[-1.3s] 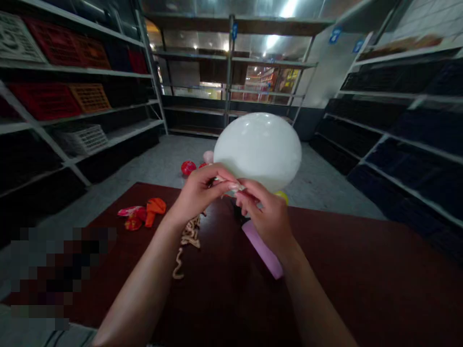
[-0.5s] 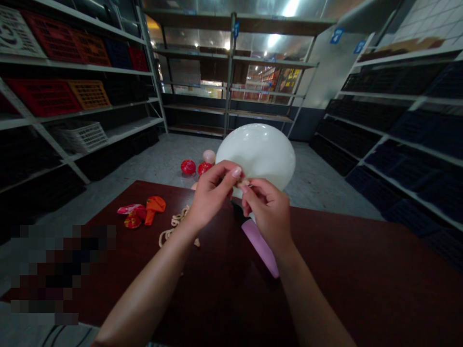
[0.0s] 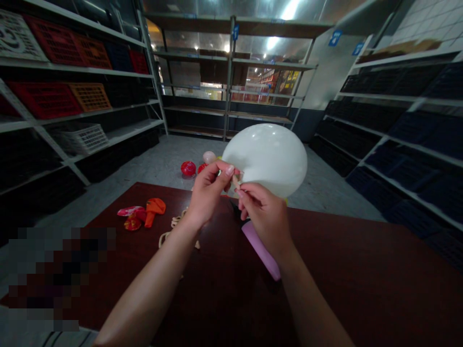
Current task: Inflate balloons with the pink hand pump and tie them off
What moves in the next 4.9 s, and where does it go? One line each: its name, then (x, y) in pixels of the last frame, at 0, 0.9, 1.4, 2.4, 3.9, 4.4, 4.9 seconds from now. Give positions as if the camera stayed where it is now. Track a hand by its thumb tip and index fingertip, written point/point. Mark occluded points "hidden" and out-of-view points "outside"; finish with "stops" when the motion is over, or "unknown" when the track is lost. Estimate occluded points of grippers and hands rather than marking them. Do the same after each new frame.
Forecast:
white balloon: (265, 159) (266, 160) (260, 152) (253, 118) (202, 170) stops
pink hand pump: (259, 247) (259, 247) (259, 247) hidden (230, 258) (235, 255) (238, 252)
orange balloon: (155, 208) (155, 208) (155, 208) (155, 208) (158, 221) (177, 215) (187, 218)
beige string piece: (236, 182) (237, 185) (223, 179) (234, 137) hidden hidden hidden
left hand: (234, 165)/(236, 175) (235, 166)/(238, 173) (212, 159)/(215, 169) (249, 173)/(248, 162) (150, 217)/(152, 214) (170, 209)/(170, 203) (193, 220)/(195, 213)

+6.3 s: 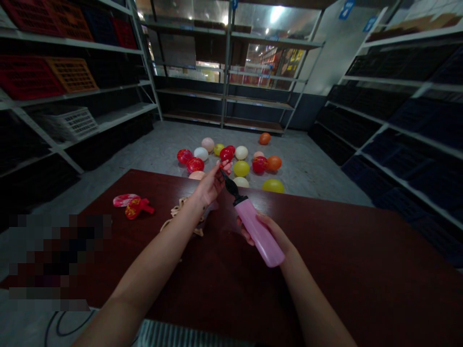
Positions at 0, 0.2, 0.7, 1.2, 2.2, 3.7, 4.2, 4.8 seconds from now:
pink hand pump: (255, 227) (257, 227) (257, 226) (261, 225) (230, 225) (224, 219) (229, 213) (235, 216)
orange balloon: (225, 167) (228, 169) (219, 173) (221, 176) (185, 174) (166, 187) (141, 186) (137, 184)
left hand: (220, 162)/(226, 162) (225, 165)/(231, 165) (231, 168)/(234, 168) (234, 172)/(240, 173) (199, 160)/(197, 184) (182, 179)/(194, 199) (156, 174)/(168, 190) (155, 173)/(171, 194)
right hand: (256, 215)/(242, 213) (256, 214)/(243, 214) (257, 211)/(242, 213) (259, 210)/(246, 218) (224, 240)/(225, 216) (233, 230)/(234, 217) (242, 222)/(243, 209) (246, 223)/(247, 210)

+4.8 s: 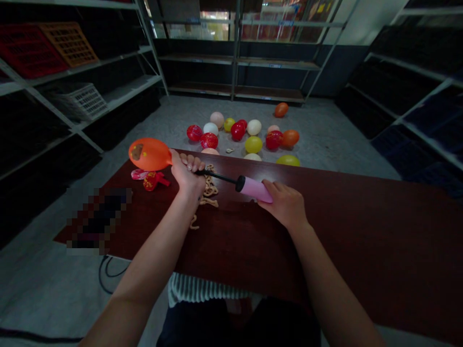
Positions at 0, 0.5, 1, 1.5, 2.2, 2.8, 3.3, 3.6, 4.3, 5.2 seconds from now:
pink hand pump: (250, 188) (241, 191) (243, 186) (247, 188) (239, 187) (249, 186) (244, 189) (241, 189) (248, 187) (240, 188)
orange balloon: (150, 154) (173, 157) (146, 153) (139, 154) (172, 147) (137, 156) (165, 154) (174, 152) (137, 166) (176, 161)
left hand: (166, 144)/(184, 166) (192, 146)/(204, 170) (169, 139)/(181, 166) (172, 143)/(175, 163) (197, 146)/(201, 166) (162, 143)/(171, 162) (192, 150)/(199, 170) (200, 152)/(205, 170) (152, 145)/(171, 161) (193, 149)/(205, 167)
right hand: (261, 196)/(263, 183) (248, 201)/(251, 188) (255, 196)/(258, 183) (259, 196)/(262, 185) (247, 197)/(251, 186) (264, 193)/(267, 181) (255, 199)/(258, 189) (249, 199)/(254, 191) (260, 194)/(265, 183) (248, 199)/(253, 190)

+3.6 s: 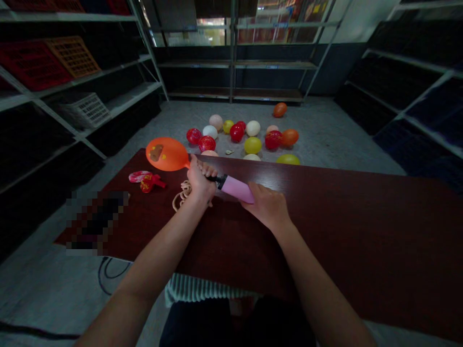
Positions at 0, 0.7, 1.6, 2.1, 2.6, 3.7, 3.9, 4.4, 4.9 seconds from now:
pink hand pump: (235, 188) (241, 186) (234, 188) (242, 185) (242, 187) (257, 152) (263, 149) (244, 152) (247, 147)
orange balloon: (167, 154) (133, 169) (169, 163) (138, 164) (154, 163) (134, 138) (128, 131) (144, 126) (108, 122)
left hand: (193, 153)/(199, 170) (147, 148)/(165, 164) (186, 151)/(198, 168) (153, 147)/(171, 163) (172, 149)/(188, 166) (147, 115)/(168, 132) (145, 110)/(170, 130) (173, 109)/(195, 134) (137, 100)/(164, 126)
right hand: (244, 199)/(248, 190) (255, 193)/(260, 181) (243, 198)/(248, 189) (255, 193)/(260, 181) (253, 195)/(256, 184) (269, 165)/(268, 155) (280, 160)/(282, 151) (257, 162)/(261, 147) (265, 157)/(263, 143)

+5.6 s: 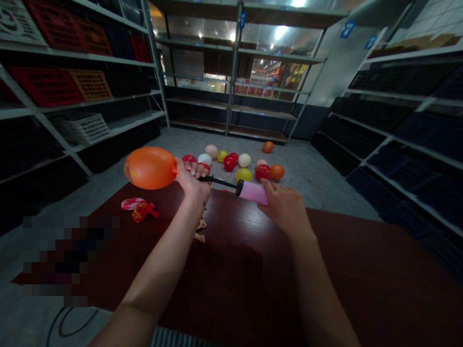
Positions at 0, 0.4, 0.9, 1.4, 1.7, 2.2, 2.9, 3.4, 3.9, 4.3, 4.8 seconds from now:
pink hand pump: (249, 191) (242, 194) (258, 198) (257, 191) (244, 195) (247, 190) (251, 190) (238, 192) (257, 190) (256, 190) (240, 193)
orange balloon: (150, 168) (171, 172) (138, 168) (154, 171) (167, 169) (139, 168) (140, 162) (161, 165) (132, 168) (145, 172) (166, 171)
left hand: (172, 151)/(189, 170) (190, 153)/(204, 174) (165, 144)/(178, 168) (181, 154)/(194, 174) (192, 157)/(206, 176) (166, 149)/(183, 169) (173, 149)/(190, 170) (189, 155)/(198, 171) (163, 148)/(176, 168) (172, 151)/(187, 170) (191, 155)/(204, 174)
right hand: (262, 200)/(261, 182) (250, 205)/(250, 193) (268, 211)/(262, 194) (273, 198)/(272, 188) (253, 203)/(258, 195) (261, 196)/(262, 187) (263, 198)/(265, 188) (246, 200)/(249, 193) (267, 196)/(267, 185) (266, 199)/(267, 188) (247, 202)/(251, 194)

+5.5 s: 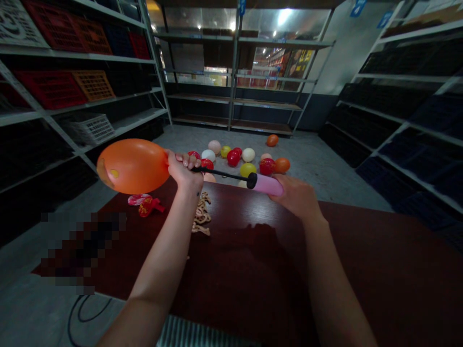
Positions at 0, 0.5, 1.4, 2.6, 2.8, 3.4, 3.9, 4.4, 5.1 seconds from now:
pink hand pump: (262, 183) (249, 184) (260, 182) (244, 185) (252, 183) (255, 184) (241, 186) (254, 187) (246, 190)
orange balloon: (134, 166) (152, 160) (130, 162) (139, 156) (132, 161) (133, 159) (157, 158) (130, 167) (163, 156)
left hand: (162, 141)/(180, 161) (182, 146)/(197, 166) (164, 143)/(175, 159) (175, 140)/(192, 161) (164, 138)/(181, 160) (171, 141)/(191, 162) (189, 145)/(206, 166) (164, 142)/(178, 161) (194, 150)/(208, 169)
right hand: (271, 189)/(271, 178) (258, 194)/(264, 184) (267, 190)/(269, 180) (250, 194)/(255, 182) (257, 193)/(261, 179) (263, 193)/(266, 184) (246, 197)/(251, 188) (261, 199)/(262, 187) (251, 203)/(255, 193)

